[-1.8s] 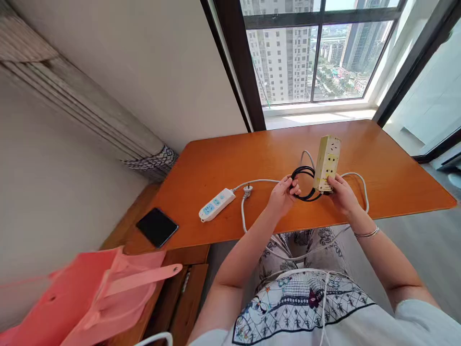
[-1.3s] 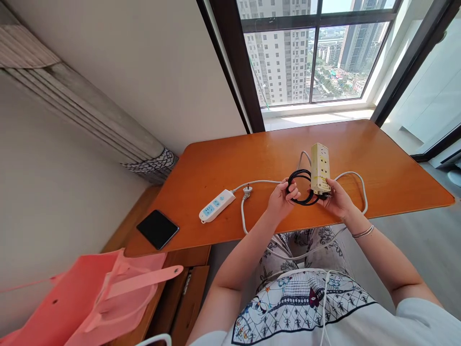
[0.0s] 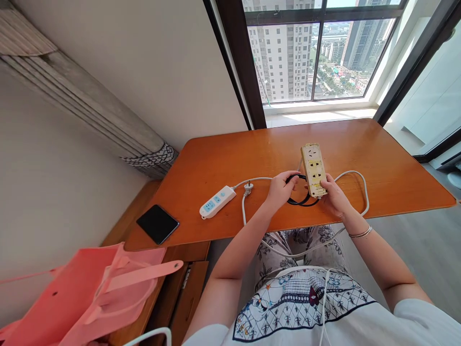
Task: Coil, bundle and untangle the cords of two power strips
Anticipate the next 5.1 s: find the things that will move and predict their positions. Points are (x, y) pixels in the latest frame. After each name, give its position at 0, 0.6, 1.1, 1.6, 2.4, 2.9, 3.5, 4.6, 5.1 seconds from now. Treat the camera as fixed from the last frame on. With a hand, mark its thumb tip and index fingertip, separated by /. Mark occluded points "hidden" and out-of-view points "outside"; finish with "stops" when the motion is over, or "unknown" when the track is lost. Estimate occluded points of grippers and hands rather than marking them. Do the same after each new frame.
yellow power strip with black cord: (313, 172) (319, 167) (313, 176) (318, 180) (324, 169) (326, 177) (325, 176) (355, 136) (348, 134)
left hand: (299, 178)/(301, 175) (301, 181)/(296, 173) (303, 185)/(302, 174) (305, 188)/(308, 177) (301, 183)/(298, 178) (299, 181)/(294, 175) (298, 181)/(296, 175) (296, 195)/(298, 190) (297, 199)/(300, 193)
right hand: (318, 180)/(318, 179) (324, 175)/(325, 174) (323, 184)/(319, 174) (325, 193)/(317, 182) (318, 187)/(318, 174) (316, 191)/(316, 181) (316, 185)/(314, 182) (349, 143)/(350, 142) (346, 142)/(347, 141)

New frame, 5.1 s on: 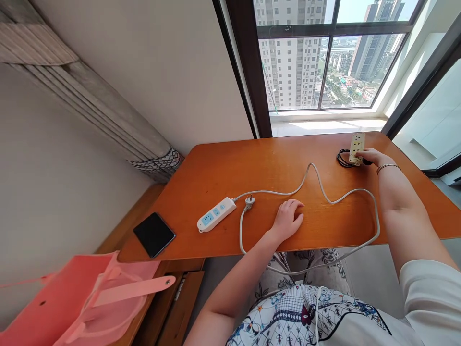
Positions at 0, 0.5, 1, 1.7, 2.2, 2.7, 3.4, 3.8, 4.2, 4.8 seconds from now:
white power strip with white cord: (216, 213) (216, 213) (216, 213) (216, 213) (216, 216) (207, 225) (205, 228) (214, 221) stops
left hand: (300, 215)/(304, 209) (301, 216)/(306, 211) (301, 216)/(305, 211) (252, 194)/(259, 189) (261, 206)/(255, 210) (219, 170)/(228, 180) (220, 174)/(231, 176) (288, 192)/(296, 199) (290, 194)/(297, 193) (265, 192)/(266, 212)
right hand: (354, 155)/(354, 155) (355, 153)/(363, 149) (343, 170)/(343, 162) (333, 206)/(331, 192) (318, 214)/(313, 203) (292, 272)/(281, 254) (317, 230)/(333, 234) (315, 201)/(309, 189) (299, 211)/(294, 194) (297, 217)/(295, 193)

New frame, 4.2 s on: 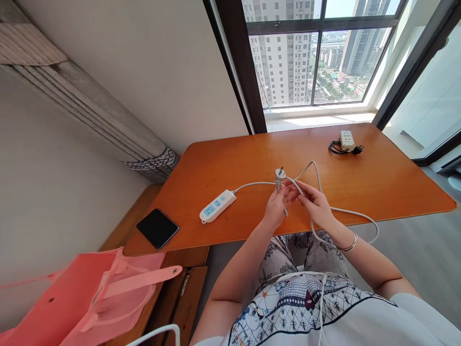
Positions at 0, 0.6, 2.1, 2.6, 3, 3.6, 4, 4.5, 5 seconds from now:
left hand: (285, 182)/(292, 182) (262, 180)/(264, 199) (264, 187)/(259, 208) (275, 188)/(270, 206) (235, 177)/(241, 197) (289, 201)/(283, 216) (297, 197)/(294, 192) (300, 197)/(301, 203) (284, 183)/(286, 189)
right hand: (295, 197)/(290, 182) (293, 201)/(290, 181) (310, 198)/(311, 191) (312, 185)/(304, 181) (313, 208)/(306, 217) (301, 208)/(298, 196) (304, 202)/(300, 201) (309, 192)/(304, 201) (314, 219)/(306, 193)

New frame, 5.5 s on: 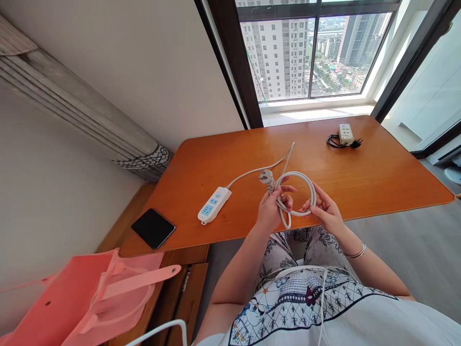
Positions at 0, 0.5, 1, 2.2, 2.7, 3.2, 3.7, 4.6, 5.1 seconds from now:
left hand: (283, 184)/(287, 178) (289, 183)/(289, 191) (287, 184)/(292, 193) (291, 185)/(288, 190) (291, 184)/(294, 197) (282, 178)/(284, 201) (250, 175)/(261, 194) (278, 179)/(277, 198) (291, 186)/(288, 197)
right hand: (311, 208)/(309, 182) (312, 197)/(313, 190) (314, 198)/(314, 192) (315, 193)/(314, 190) (334, 183)/(318, 185) (324, 184)/(311, 180) (295, 218)/(293, 216) (303, 199)/(306, 180) (304, 197)/(302, 185)

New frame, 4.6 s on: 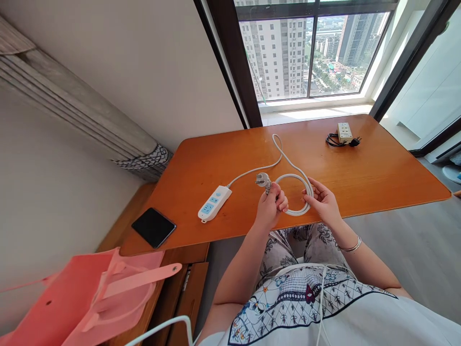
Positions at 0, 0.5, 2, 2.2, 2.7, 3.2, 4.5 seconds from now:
white power strip with white cord: (215, 203) (214, 203) (215, 200) (215, 201) (215, 202) (217, 203) (241, 208)
left hand: (277, 176)/(277, 196) (290, 184)/(287, 195) (299, 192)/(294, 195) (294, 184)/(288, 187) (256, 161)/(251, 171) (255, 166)/(254, 177) (290, 180)/(283, 185)
right hand: (303, 196)/(305, 179) (303, 195)/(301, 183) (318, 186)/(305, 180) (316, 184)/(296, 187) (292, 208)/(288, 205) (279, 215)/(278, 201) (306, 185)/(308, 169)

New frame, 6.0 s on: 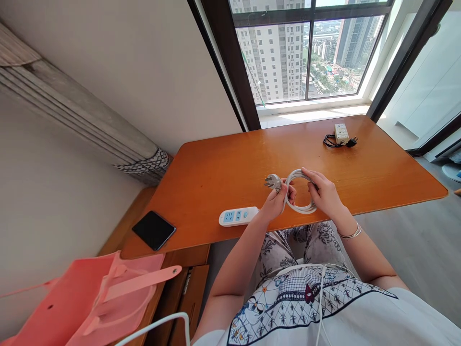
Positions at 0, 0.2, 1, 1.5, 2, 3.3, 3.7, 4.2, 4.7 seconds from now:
white power strip with white cord: (238, 216) (238, 215) (237, 213) (284, 184) (309, 156) (313, 169) (304, 174) (298, 180) (303, 178)
left hand: (288, 182)/(292, 187) (294, 185)/(293, 185) (272, 166)/(271, 174) (259, 173)/(260, 183) (280, 180)/(278, 190) (279, 181)/(273, 188) (280, 180)/(275, 186) (288, 191)/(280, 182) unknown
right hand: (310, 183)/(299, 169) (310, 183)/(300, 169) (308, 188)/(304, 197) (302, 182)/(299, 181) (306, 180)/(309, 174) (306, 184)/(306, 183) (303, 187)/(301, 188) (295, 206)/(295, 199) (300, 197)/(300, 197)

